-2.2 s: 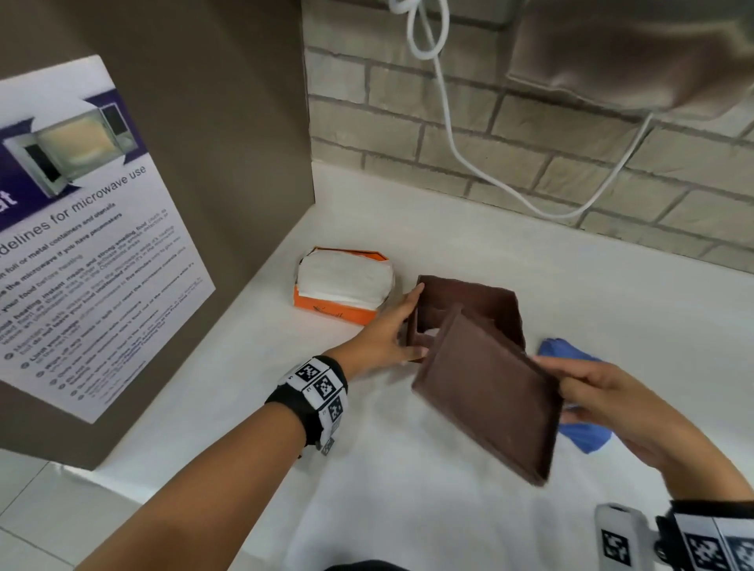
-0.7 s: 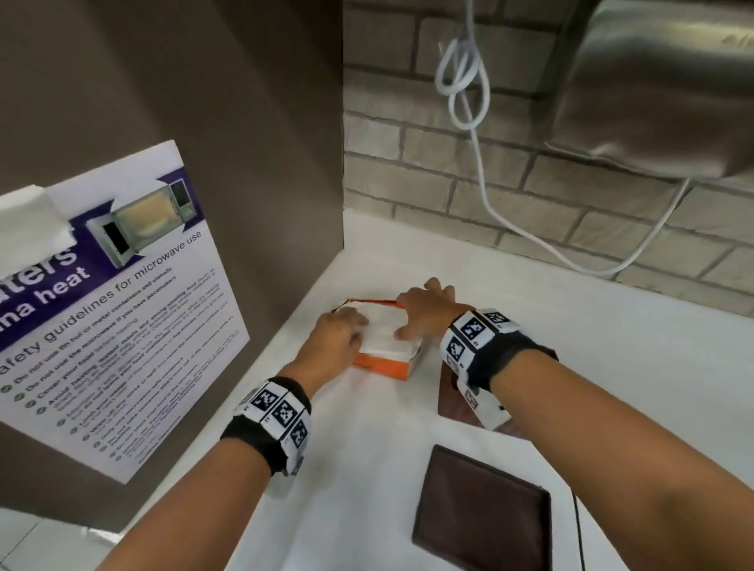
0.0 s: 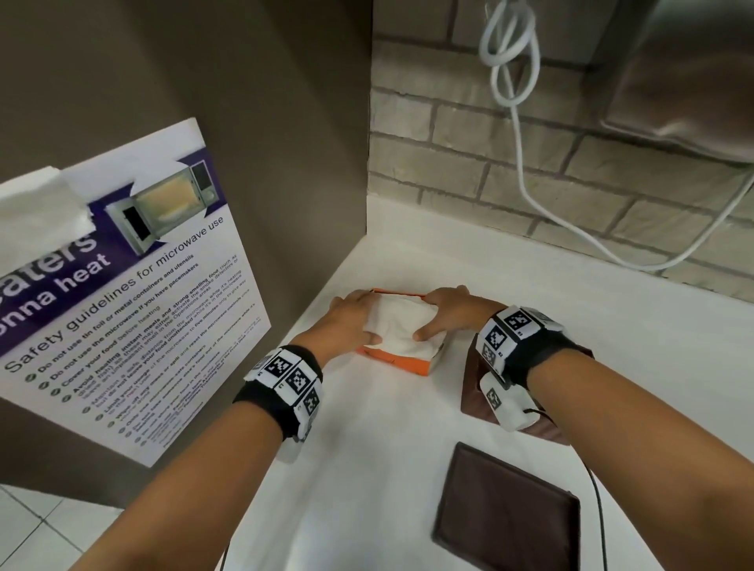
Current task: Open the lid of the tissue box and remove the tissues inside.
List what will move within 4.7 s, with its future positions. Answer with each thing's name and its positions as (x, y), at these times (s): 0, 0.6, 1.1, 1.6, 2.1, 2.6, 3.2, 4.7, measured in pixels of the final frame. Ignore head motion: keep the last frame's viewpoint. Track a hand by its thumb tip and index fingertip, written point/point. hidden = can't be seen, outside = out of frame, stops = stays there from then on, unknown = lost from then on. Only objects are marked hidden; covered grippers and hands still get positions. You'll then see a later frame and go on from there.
stack of white tissues: (401, 323) (400, 293) (434, 274) (501, 335) (530, 333) (544, 350) (531, 366) (542, 313)
left hand: (379, 339)/(374, 294) (390, 312)/(351, 260) (350, 239)/(391, 256) (460, 288)/(466, 279) (517, 317)/(501, 287) (506, 312)/(509, 304) (489, 288)/(517, 306) (501, 264)/(471, 256)
right hand: (408, 342)/(422, 308) (416, 304)/(413, 275) (468, 274)/(450, 252) (534, 336)/(522, 293) (551, 353)/(571, 307) (609, 289)/(606, 292) (546, 307)/(550, 309) (586, 304)/(562, 299)

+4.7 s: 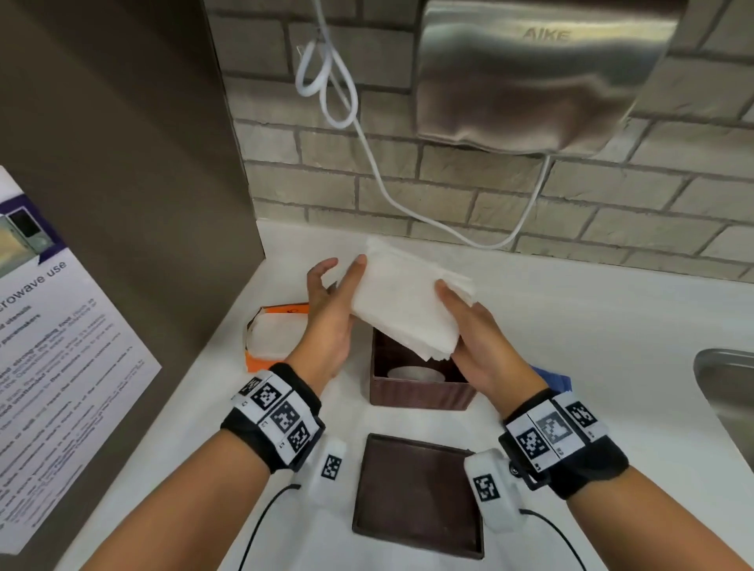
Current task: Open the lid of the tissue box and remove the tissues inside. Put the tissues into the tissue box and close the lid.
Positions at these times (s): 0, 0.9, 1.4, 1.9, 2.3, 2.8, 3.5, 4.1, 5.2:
stack of white tissues: (408, 298) (425, 346) (422, 355) (424, 358) (414, 357) (400, 361) stops
stack of white tissues: (278, 334) (278, 334) (278, 334) (278, 334) (278, 334) (296, 336) (301, 337) (291, 308) (311, 269)
left hand: (365, 262)/(343, 260) (395, 346)/(390, 325) (395, 360)/(389, 356) (396, 345)/(397, 342) (392, 336)/(399, 324) (291, 333)/(301, 321) (296, 352)/(292, 338) (291, 337)/(295, 306) (284, 255)/(289, 250)
right hand: (436, 283)/(424, 283) (448, 340)/(456, 313) (442, 348)/(445, 341) (444, 352)/(438, 336) (436, 362)/(429, 339) (332, 326)/(319, 318) (328, 337)/(330, 309) (317, 332)/(316, 308) (364, 249)/(362, 249)

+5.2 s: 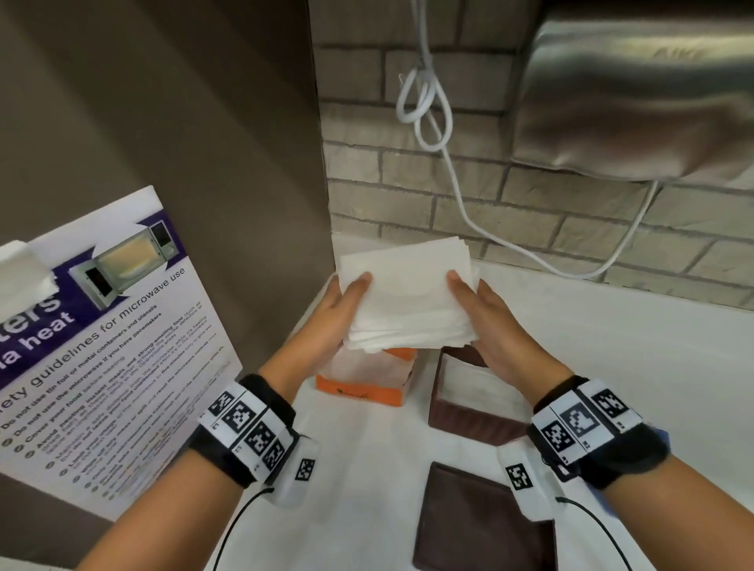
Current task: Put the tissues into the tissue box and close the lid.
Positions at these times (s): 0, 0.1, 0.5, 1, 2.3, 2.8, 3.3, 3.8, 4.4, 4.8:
stack of white tissues: (408, 294) (424, 303) (485, 308) (488, 314) (483, 336) (487, 346) (517, 340) (532, 343) (530, 350) (539, 349)
few loose white tissues: (368, 369) (368, 369) (368, 369) (368, 369) (368, 369) (368, 369) (381, 362) (381, 367) (383, 328) (388, 348)
orange tissue wrapper: (366, 378) (366, 378) (366, 378) (366, 378) (366, 378) (366, 378) (366, 378) (372, 356) (388, 373) (388, 373)
left hand: (367, 273)/(369, 268) (391, 284)/(382, 275) (427, 288)/(414, 287) (455, 283)/(437, 277) (440, 309)/(427, 305) (422, 317)/(420, 317) (381, 357)/(378, 355) (367, 370)/(368, 350) (380, 310)/(374, 318) (396, 299)/(402, 288)
right hand: (447, 273)/(440, 271) (464, 277)/(462, 276) (522, 305)/(506, 297) (498, 340)/(503, 307) (515, 322)/(506, 310) (515, 335)/(509, 322) (550, 338)/(532, 324) (565, 342)/(545, 329) (563, 346)/(545, 335) (572, 346)/(552, 331)

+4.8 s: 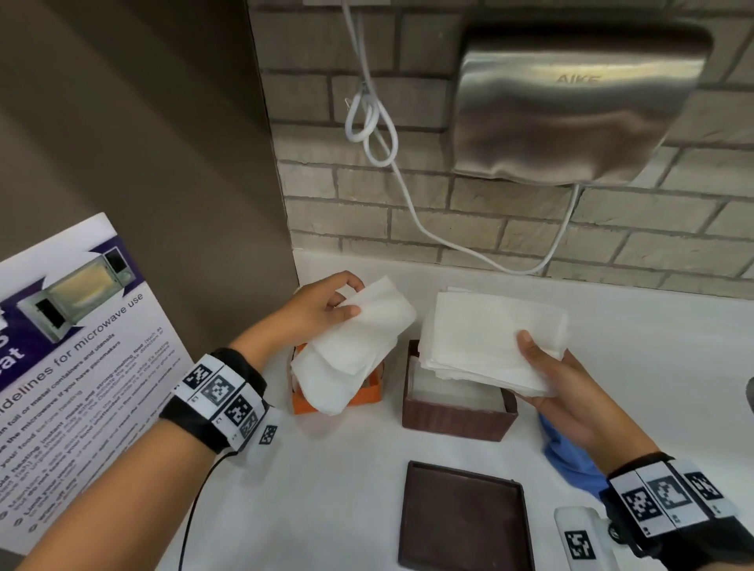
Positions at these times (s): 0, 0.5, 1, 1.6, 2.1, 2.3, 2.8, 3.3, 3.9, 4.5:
stack of white tissues: (494, 340) (442, 357) (450, 350) (466, 390) (437, 354) (442, 354) (465, 335) (469, 338) (466, 357) (468, 349)
few loose white tissues: (352, 343) (411, 327) hidden hidden hidden hidden hidden hidden hidden hidden
left hand: (360, 307)/(366, 296) (431, 303)/(439, 300) (434, 286)/(447, 294) (415, 281)/(402, 243) (442, 275)/(447, 266) (449, 279)/(444, 260) (449, 320)/(434, 293) (453, 350)/(426, 292) (450, 341)/(414, 301) (418, 308)/(427, 298)
right hand: (521, 334)/(504, 323) (479, 336)/(470, 286) (479, 330)/(476, 293) (487, 357)/(477, 329) (446, 328)/(445, 297) (459, 319)/(453, 296) (498, 312)/(490, 316) (485, 347)/(480, 323) (491, 346)/(484, 334) (507, 325)/(512, 306)

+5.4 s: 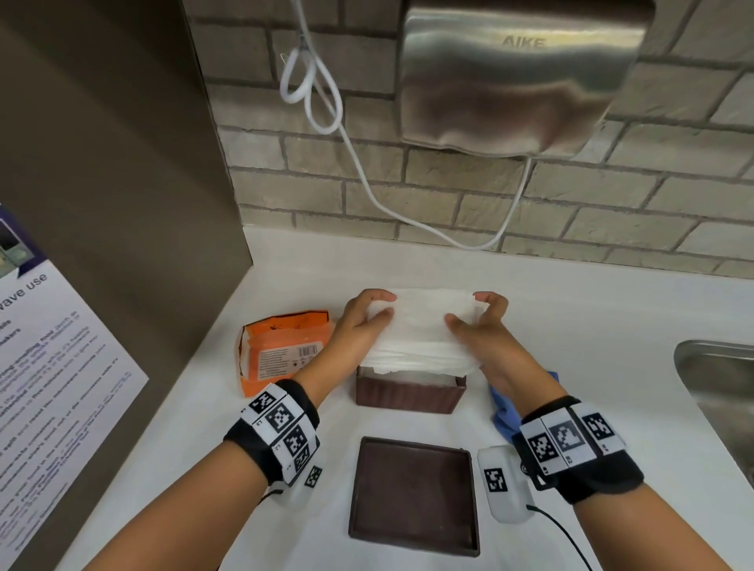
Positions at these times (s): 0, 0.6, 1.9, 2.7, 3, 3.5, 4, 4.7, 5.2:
flat brown tissue box lid: (415, 494) (415, 494) (415, 494) (415, 494) (412, 495) (426, 418) (414, 335) (412, 346) (414, 355)
brown woven tissue box: (410, 387) (410, 387) (410, 387) (410, 387) (410, 387) (410, 387) (410, 387) (413, 378) (424, 365)
stack of white tissues: (421, 331) (416, 348) (409, 355) (407, 367) (407, 367) (407, 367) (407, 367) hidden hidden
left hand: (391, 309)/(400, 300) (388, 338)/(390, 318) (374, 373)/(379, 341) (374, 361)/(370, 327) (350, 381)/(354, 350) (352, 374)/(370, 358) (370, 332)/(365, 354) (385, 339)/(367, 336) (389, 346)/(372, 328)
right hand: (449, 310)/(475, 295) (441, 343)/(463, 325) (441, 375)/(430, 334) (458, 381)/(451, 360) outside/(455, 565) (468, 395)/(476, 409) (454, 303)/(465, 297) (442, 325)/(457, 315) (453, 316)/(443, 325)

